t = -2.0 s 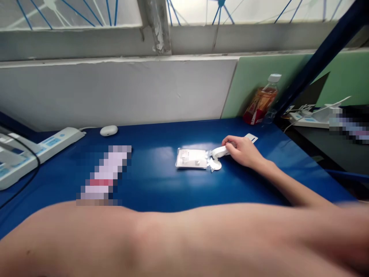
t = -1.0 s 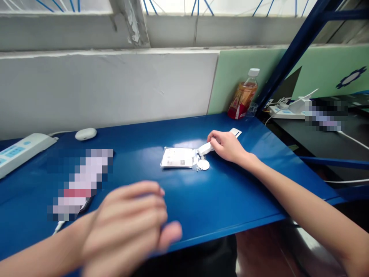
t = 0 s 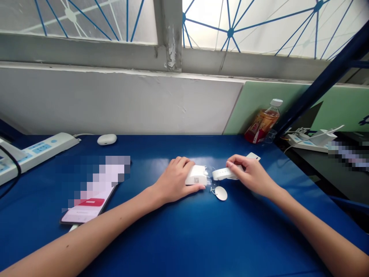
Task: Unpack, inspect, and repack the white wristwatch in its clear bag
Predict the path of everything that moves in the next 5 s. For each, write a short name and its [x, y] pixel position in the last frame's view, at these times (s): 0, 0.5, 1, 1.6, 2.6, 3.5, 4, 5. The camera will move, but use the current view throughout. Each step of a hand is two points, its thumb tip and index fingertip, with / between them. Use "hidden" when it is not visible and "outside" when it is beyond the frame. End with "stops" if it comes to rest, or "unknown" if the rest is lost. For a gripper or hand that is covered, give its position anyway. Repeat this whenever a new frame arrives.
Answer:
white wristwatch: [225, 174] [216, 176] [209, 179] [210, 178] [207, 178] hidden hidden hidden
right hand: [229, 162]/[229, 169] [221, 178]/[219, 171] [215, 183]/[210, 177] [215, 178]/[213, 176] [222, 171]/[215, 164] [213, 181]/[207, 171] [214, 184]/[205, 175] [209, 189]/[203, 173]

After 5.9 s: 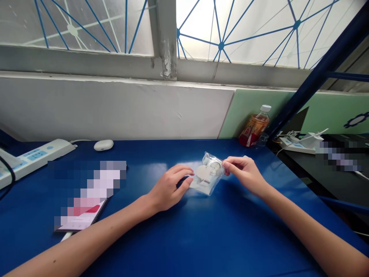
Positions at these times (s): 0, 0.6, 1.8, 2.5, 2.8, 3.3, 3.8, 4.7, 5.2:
white wristwatch: [212, 168] [201, 182] [200, 177] [200, 177] [200, 177] [198, 177] [194, 175] [196, 172] [198, 184]
clear plastic bag with white label: [206, 175] [202, 193] [201, 185] [201, 185] [201, 185] [199, 185] [195, 183] [192, 177] [191, 184]
round white tag: hidden [190, 182] hidden hidden hidden hidden hidden [185, 164] [208, 161]
left hand: [191, 179]/[195, 176] [197, 190]/[197, 170] [197, 206]/[195, 168] [197, 204]/[196, 168] [198, 204]/[196, 168] [195, 203]/[192, 168] [191, 205]/[187, 166] [181, 187]/[186, 168] [189, 196]/[186, 171]
right hand: [221, 164]/[220, 172] [208, 198]/[202, 170] [209, 205]/[204, 166] [213, 209]/[205, 165] unknown

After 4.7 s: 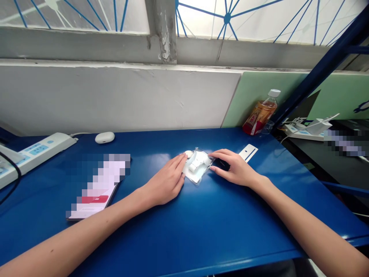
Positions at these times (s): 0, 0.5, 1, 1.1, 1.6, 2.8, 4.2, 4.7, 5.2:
white wristwatch: [200, 162] [203, 173] [203, 171] [204, 170] [203, 169] hidden hidden hidden [215, 167]
round white tag: [189, 154] [212, 151] [205, 152] [205, 152] [205, 152] [214, 166] hidden hidden hidden
left hand: [186, 176]/[190, 158] [194, 184]/[189, 161] [194, 185]/[188, 160] [194, 185]/[188, 159] [193, 185]/[189, 159] [192, 179]/[188, 157] stops
right hand: [212, 169]/[207, 158] [211, 184]/[205, 159] [212, 183]/[205, 155] [212, 183]/[205, 155] [213, 181]/[205, 155] [213, 175]/[207, 155] [216, 168]/[207, 161] [219, 165]/[212, 162] [219, 165]/[212, 164]

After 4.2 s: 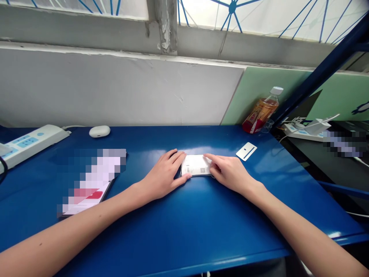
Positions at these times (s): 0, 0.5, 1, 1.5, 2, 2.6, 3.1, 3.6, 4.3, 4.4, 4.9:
white wristwatch: hidden hidden [213, 165] [213, 163] [216, 162] [222, 162] [234, 147] [230, 147] [208, 141] [210, 142] [203, 144]
clear plastic bag with white label: [196, 165] [197, 165] [197, 164] [196, 165] [195, 164] [195, 164] [195, 164] [194, 164] [189, 161] stops
left hand: [190, 176]/[188, 157] [190, 176]/[188, 158] [189, 176]/[188, 156] [190, 176]/[188, 157] [189, 174]/[188, 157] [188, 174]/[186, 157] [188, 175]/[185, 158] [188, 173]/[185, 153] [200, 171]/[202, 170] [209, 171]/[208, 178] [213, 164]/[216, 176]
right hand: [214, 165]/[205, 159] [217, 162]/[210, 160] [218, 163]/[211, 162] [212, 166]/[207, 162] [220, 166]/[216, 159] [218, 168]/[216, 162] [235, 142]/[236, 144] [232, 131]/[225, 143] [211, 136]/[202, 139] [212, 135]/[204, 140] [211, 136]/[196, 133]

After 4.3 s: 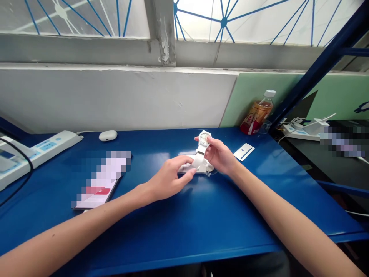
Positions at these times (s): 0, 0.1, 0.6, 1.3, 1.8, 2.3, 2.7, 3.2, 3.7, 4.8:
white wristwatch: [204, 142] [205, 143] [199, 145] [202, 142] [204, 141] [203, 141] [205, 144] [204, 144] [204, 144] [212, 140]
left hand: [196, 169]/[199, 169] [204, 169]/[204, 176] [207, 163]/[211, 175] [207, 161]/[213, 172] [206, 162]/[213, 171] [207, 162]/[211, 169] [209, 164]/[215, 169] [209, 165]/[214, 168] [209, 166]/[214, 169] [197, 150]/[209, 160]
right hand: [206, 137]/[199, 140] [207, 136]/[200, 141] [206, 137]/[193, 136] [202, 139]/[192, 137] [210, 133]/[193, 137] [209, 136]/[194, 138] [203, 138]/[197, 139] [202, 144]/[194, 138] [211, 133]/[193, 137] [215, 131]/[211, 134]

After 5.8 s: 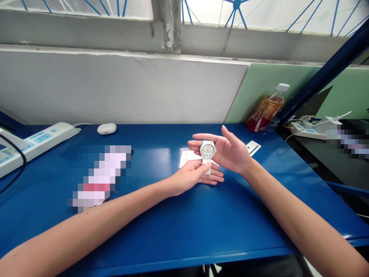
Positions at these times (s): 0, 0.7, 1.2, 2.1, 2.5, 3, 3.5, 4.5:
white wristwatch: [208, 150] [208, 152] [208, 150] [216, 158] [223, 153] [218, 155] [217, 161] [213, 162]
clear plastic bag with white label: [189, 158] [189, 158] [189, 158] [189, 158] [204, 159] [204, 158] [206, 160] [205, 162]
left hand: [216, 162]/[221, 169] [217, 165]/[221, 173] [216, 161]/[221, 171] [206, 164]/[211, 154] [207, 170]/[202, 152] [206, 166]/[204, 155] [205, 169]/[207, 157] [208, 173]/[205, 155]
right hand: [220, 125]/[196, 137] [222, 124]/[195, 139] [224, 123]/[195, 137] [215, 157]/[209, 153] [226, 148]/[223, 151] [219, 152]/[213, 152] [217, 161]/[213, 160] [224, 157]/[213, 147]

